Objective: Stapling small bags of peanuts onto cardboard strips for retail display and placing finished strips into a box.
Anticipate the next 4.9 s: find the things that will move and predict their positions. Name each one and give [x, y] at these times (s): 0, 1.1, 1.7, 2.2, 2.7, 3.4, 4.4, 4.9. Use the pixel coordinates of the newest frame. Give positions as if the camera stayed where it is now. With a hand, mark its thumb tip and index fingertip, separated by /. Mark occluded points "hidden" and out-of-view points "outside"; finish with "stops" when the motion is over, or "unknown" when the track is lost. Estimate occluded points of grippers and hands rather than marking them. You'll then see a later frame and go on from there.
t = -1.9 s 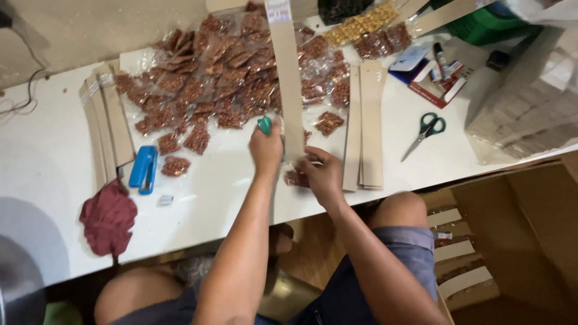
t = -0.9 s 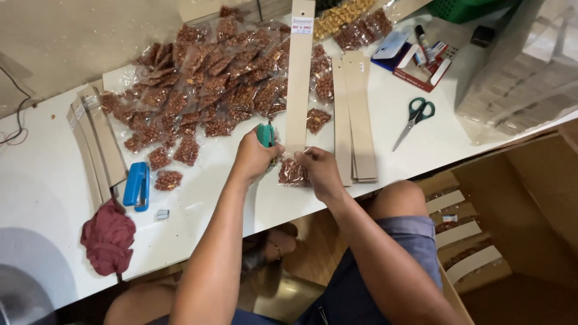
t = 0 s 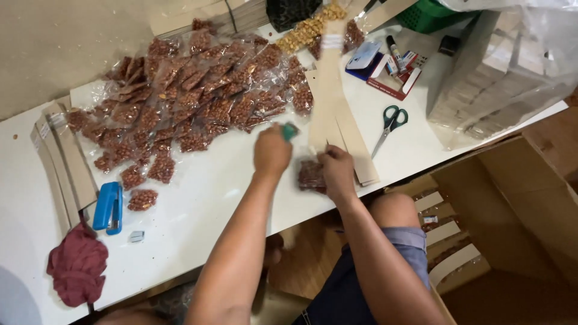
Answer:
green stapler: [288, 133] [259, 129] [220, 107] [243, 162] [245, 148] [253, 130] [250, 158] [247, 129]
labelled cardboard strip: [328, 95] [291, 87] [282, 113] [278, 116] [279, 106] [271, 111] [277, 122] [266, 122]
small bag of peanuts: hidden hidden [285, 201] [283, 201] [280, 201] [284, 206] [283, 213] [281, 214]
small bag of peanuts: [312, 172] [289, 175] [282, 178] hidden hidden hidden hidden hidden
small bag of peanuts: hidden hidden hidden [269, 159] [270, 169] [279, 178] hidden hidden
small bag of peanuts: hidden hidden hidden hidden hidden [209, 167] [274, 169] [271, 174]
left hand: [286, 141]/[281, 131] [261, 108]/[268, 118] [229, 118]/[219, 108] [263, 174]/[257, 164] [260, 164]/[254, 156] [258, 109]/[267, 122] [273, 169]/[258, 162] [255, 110]/[260, 120]
right hand: [317, 155]/[317, 153] [285, 152]/[287, 154] [292, 151]/[288, 154] [281, 156]/[282, 160] [276, 155]/[277, 159] [280, 158]/[279, 161] [275, 152]/[276, 155] [271, 157]/[273, 157]

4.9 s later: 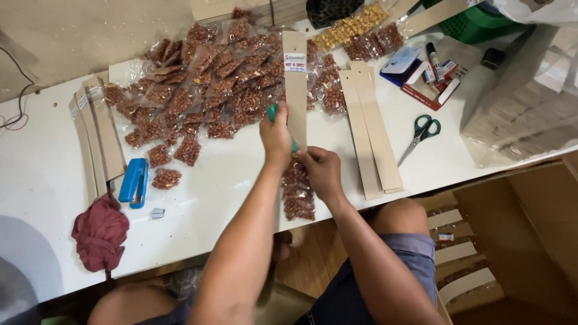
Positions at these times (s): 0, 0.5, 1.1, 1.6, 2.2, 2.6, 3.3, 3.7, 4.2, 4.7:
green stapler: [278, 122] [241, 107] [284, 120] [273, 114] [245, 138] [269, 131] [240, 127] [244, 119] [279, 95] [287, 122]
labelled cardboard strip: [296, 117] [299, 132] [300, 128] [294, 127] [301, 143] [306, 140] [301, 153] [306, 158] [311, 156] [311, 153]
small bag of peanuts: [300, 210] [299, 214] [298, 216] [297, 217] [298, 226] [298, 228] [295, 234] stops
small bag of peanuts: hidden [260, 131] [298, 161] [294, 168] [300, 166] hidden hidden hidden hidden hidden
small bag of peanuts: hidden hidden hidden hidden [271, 130] [302, 155] [299, 161] [306, 163] [309, 162] hidden
small bag of peanuts: hidden hidden hidden hidden hidden hidden [268, 141] [279, 133] [279, 133] hidden
left hand: [289, 104]/[292, 114] [253, 130]/[250, 111] [286, 138]/[287, 130] [285, 98]/[287, 106] [270, 136]/[261, 129] [289, 141]/[282, 141] [257, 140]/[247, 136] [259, 123]/[250, 115] [286, 107]/[280, 95] [307, 140]/[294, 128]
right hand: [297, 152]/[298, 152] [322, 130]/[299, 144] [310, 137]/[300, 149] [299, 148]/[299, 147] [321, 130]/[301, 142] [311, 142]/[307, 148] [308, 149]/[306, 147] [313, 143]/[310, 146] [326, 127]/[315, 137] [316, 137]/[313, 145]

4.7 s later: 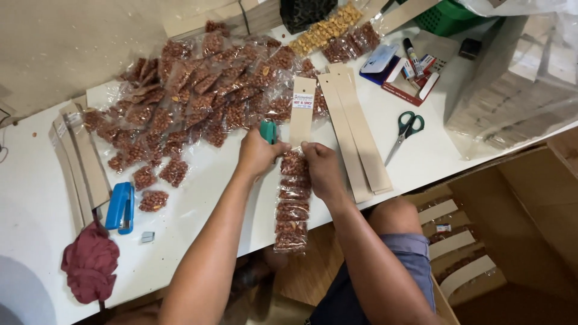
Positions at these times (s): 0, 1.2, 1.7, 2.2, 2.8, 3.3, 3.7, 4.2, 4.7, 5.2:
green stapler: [268, 132] [275, 137] [265, 105] [258, 112] [283, 110] [280, 98] [241, 168] [231, 189] [249, 194] [240, 189]
labelled cardboard strip: [295, 161] [296, 169] [297, 168] [296, 174] [299, 173] [295, 178] [351, 178] [570, 209] [443, 233] hidden
left hand: [290, 148]/[275, 137] [292, 152]/[283, 145] [285, 96]/[284, 108] [264, 121]/[253, 112] [292, 131]/[287, 114] [296, 85]/[303, 99] [248, 147]/[253, 157] [230, 172]/[238, 176] [246, 175]/[248, 181] [247, 177]/[249, 180]
right hand: [299, 144]/[297, 153] [305, 136]/[296, 145] [303, 141]/[304, 150] [305, 147]/[302, 147] [310, 133]/[307, 137] [303, 140]/[300, 138] [335, 140]/[346, 158] outside [413, 247]/[412, 241] [429, 142]/[422, 141]

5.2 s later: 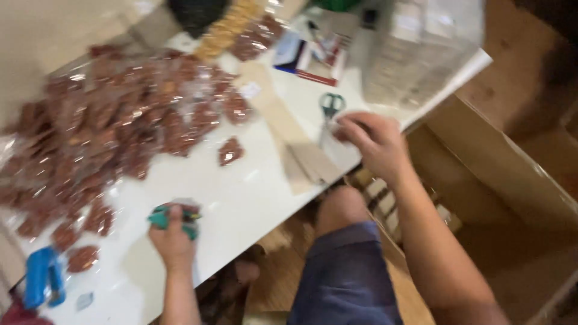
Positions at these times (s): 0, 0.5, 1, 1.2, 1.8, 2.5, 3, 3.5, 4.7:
green stapler: [173, 221] [172, 225] [167, 222] [171, 219] [198, 189] [175, 175] [188, 198] [163, 179] [163, 182]
labelled cardboard strip: [284, 126] [284, 126] [284, 126] [284, 126] [248, 97] [204, 89] [193, 109] [170, 123] [165, 125]
small bag of peanuts: hidden hidden hidden hidden hidden [213, 189] [220, 202] [220, 206] [219, 216]
left hand: [177, 207]/[182, 208] [182, 211]/[183, 213] [176, 210]/[177, 215] [182, 208]/[184, 212] [212, 195]/[200, 189] [199, 185]/[192, 187] [212, 197]/[201, 193] [169, 160]/[187, 164] [160, 164]/[178, 167]
right hand: [341, 127]/[336, 126] [158, 106]/[164, 80] [145, 175]/[161, 139] [287, 152]/[302, 136] [269, 160]/[272, 152] [226, 160]/[227, 169] [216, 183]/[216, 167] [215, 193]/[212, 178] [211, 195]/[213, 192]

